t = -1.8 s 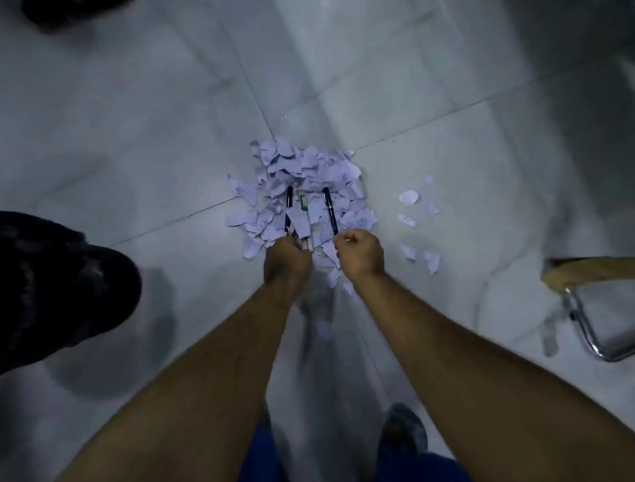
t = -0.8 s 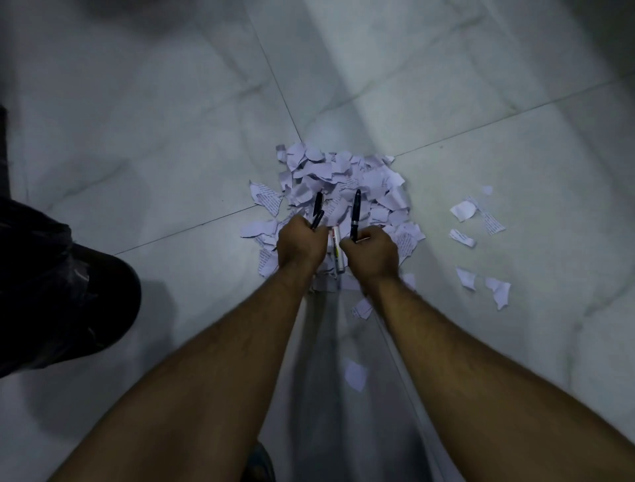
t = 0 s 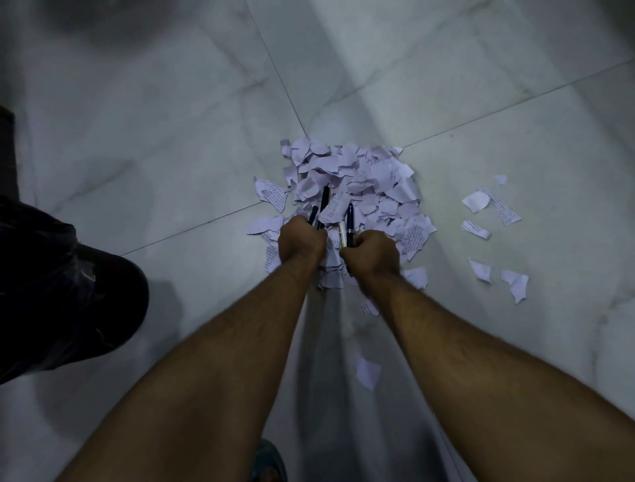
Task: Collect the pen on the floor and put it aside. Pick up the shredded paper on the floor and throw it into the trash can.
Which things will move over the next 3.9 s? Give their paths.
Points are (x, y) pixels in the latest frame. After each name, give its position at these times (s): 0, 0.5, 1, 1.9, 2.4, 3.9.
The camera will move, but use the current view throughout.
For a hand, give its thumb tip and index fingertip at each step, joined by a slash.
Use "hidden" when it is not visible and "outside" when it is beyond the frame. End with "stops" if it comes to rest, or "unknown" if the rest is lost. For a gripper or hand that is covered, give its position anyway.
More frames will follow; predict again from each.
slim black pen: (323, 204) (330, 209) (375, 227) (546, 309) (551, 310) (530, 303)
dark blue-black pen: (313, 217) (310, 218) (358, 242) (522, 321) hidden (550, 323)
white marker with green cap: (343, 236) (353, 229) (402, 260) (564, 347) (568, 334) (568, 334)
thick black pen: (350, 228) (360, 233) (409, 268) (548, 354) (566, 357) (584, 343)
left hand: (323, 229)/(312, 228) (326, 222)/(322, 233) (380, 248)/(382, 258) (527, 333)/(515, 335) (547, 322)/(533, 324) (433, 232)/(433, 227)
right hand: (344, 252)/(347, 251) (348, 246)/(353, 255) (400, 280)/(410, 284) (539, 355)/(542, 362) (559, 357)/(554, 371) (436, 217)/(453, 198)

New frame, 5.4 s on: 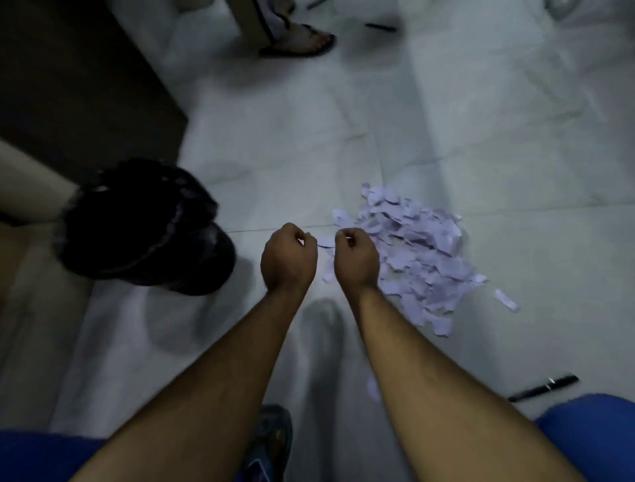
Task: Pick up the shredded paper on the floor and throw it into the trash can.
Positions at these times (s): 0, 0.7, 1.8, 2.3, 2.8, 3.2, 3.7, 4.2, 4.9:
trash can with black liner: (144, 227) (152, 216) (238, 192) stops
pile of torn white paper scraps: (415, 253) (415, 253) (415, 253) (401, 241) (402, 241) (401, 252) (391, 253) (266, 140) (386, 231)
left hand: (304, 235)/(302, 239) (186, 238)/(175, 247) (351, 271)/(350, 260) (384, 286)/(378, 245) (386, 274)/(389, 259) (379, 283)/(378, 280) (355, 250)/(360, 248) (238, 149)/(244, 142) (289, 173)/(296, 165)
right hand: (343, 234)/(337, 237) (230, 234)/(229, 237) (373, 257)/(376, 254) (397, 285)/(423, 272) (397, 277)/(406, 264) (409, 279)/(407, 277) (408, 258)/(406, 262) (287, 140)/(292, 152) (317, 160)/(312, 155)

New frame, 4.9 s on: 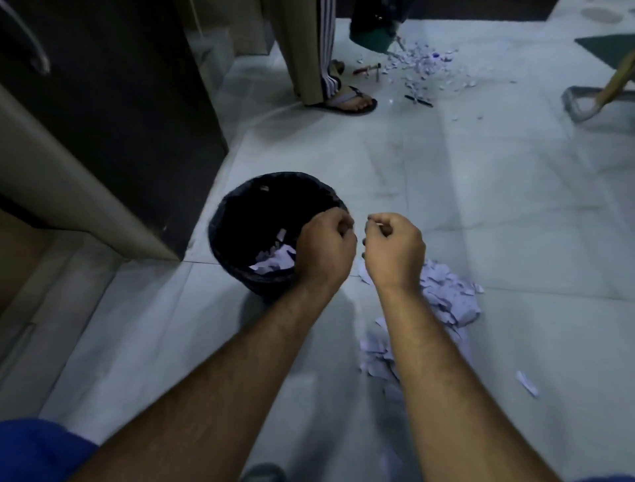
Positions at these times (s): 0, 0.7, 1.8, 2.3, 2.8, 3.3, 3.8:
pile of torn white paper scraps: (437, 306) (427, 307) (429, 323) (409, 288) (285, 217) (439, 296) (437, 294)
left hand: (344, 233)/(352, 225) (410, 385)/(407, 347) (401, 335)/(407, 337) (379, 283)/(381, 288) (265, 221)/(273, 230) (332, 223)/(340, 219) (422, 301)/(423, 289)
right hand: (374, 225)/(367, 219) (413, 364)/(435, 361) (438, 344)/(435, 352) (415, 291)/(413, 298) (298, 221)/(298, 232) (360, 212)/(355, 201) (438, 310)/(443, 299)

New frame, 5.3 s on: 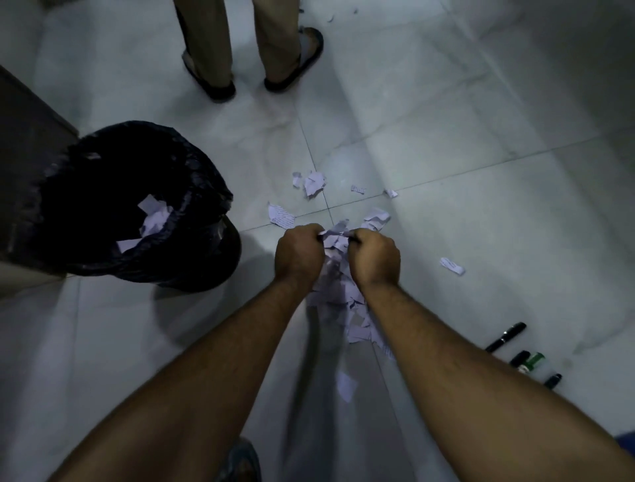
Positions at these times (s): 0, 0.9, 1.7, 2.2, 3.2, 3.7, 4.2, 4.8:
pile of torn white paper scraps: (337, 248) (87, 168) (337, 282) (341, 264) (307, 195) (98, 174) (284, 297) (350, 300)
left hand: (314, 234)/(321, 240) (83, 188)/(96, 195) (324, 227)/(323, 211) (336, 310)/(338, 261) (270, 212)/(279, 217) (91, 193)/(107, 203) (162, 167)/(175, 161) (339, 301)/(342, 290)
right hand: (357, 233)/(351, 232) (98, 158)/(118, 179) (345, 220)/(346, 216) (334, 303)/(349, 261) (314, 203)/(321, 210) (110, 182)/(125, 198) (207, 160)/(200, 152) (370, 312)/(377, 298)

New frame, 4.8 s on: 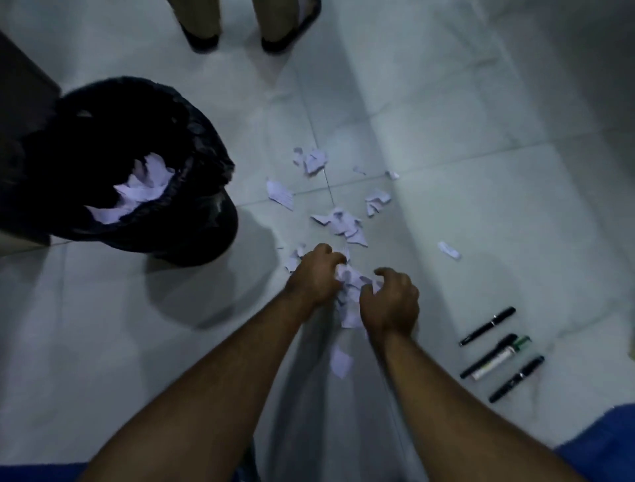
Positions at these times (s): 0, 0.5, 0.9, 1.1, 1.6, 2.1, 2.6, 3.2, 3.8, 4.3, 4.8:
pile of torn white paper scraps: (349, 278) (343, 273) (338, 274) (340, 272) (335, 245) (343, 243) (334, 238) (339, 264) (335, 259) (258, 147) (92, 140)
left hand: (338, 279)/(340, 269) (333, 301)/(332, 299) (347, 334)/(343, 329) (339, 303)/(338, 299) (342, 272)/(343, 263) (329, 271)/(317, 253) (320, 231)/(304, 204) (336, 292)/(332, 255) (309, 259)/(314, 254) (229, 160)/(236, 172) (88, 155)/(85, 158)
right hand: (368, 291)/(375, 278) (367, 301)/(369, 282) (356, 317)/(356, 322) (362, 300)/(366, 291) (393, 273)/(413, 250) (370, 252)/(394, 230) (336, 221)/(356, 196) (339, 299)/(338, 245) (349, 254)/(346, 253) (266, 147)/(281, 174) (101, 135)/(107, 128)

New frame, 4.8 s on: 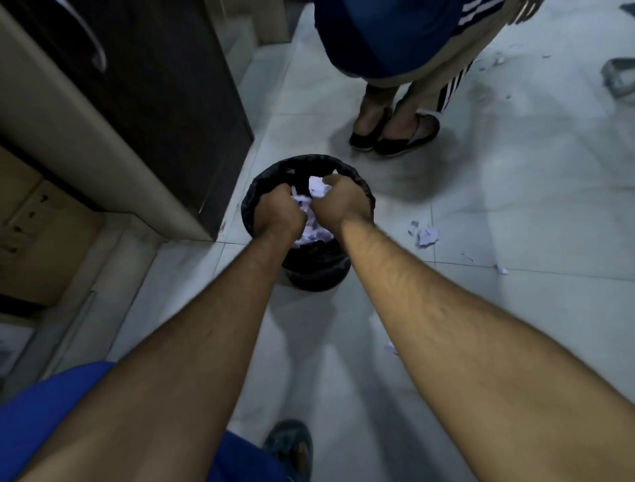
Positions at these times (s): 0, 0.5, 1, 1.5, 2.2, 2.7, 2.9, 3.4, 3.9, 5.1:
pile of torn white paper scraps: (314, 199) (295, 229) (295, 229) (446, 310) (429, 303) (429, 303) (430, 301) (428, 332) (429, 341) (314, 188)
left hand: (298, 203)/(294, 204) (359, 202)/(369, 199) (421, 370)/(419, 327) (424, 314)/(426, 309) (425, 260)/(424, 239) (436, 248)/(433, 234) (431, 271)/(429, 256) (425, 367)/(421, 311) (423, 344)/(419, 330) (303, 187)/(301, 193)
right hand: (316, 196)/(317, 191) (389, 197)/(384, 188) (440, 355)/(459, 346) (452, 325)/(451, 312) (443, 272)/(466, 251) (445, 256)/(455, 238) (440, 263)/(438, 249) (422, 360)/(432, 316) (440, 351)/(436, 354) (316, 188)/(318, 182)

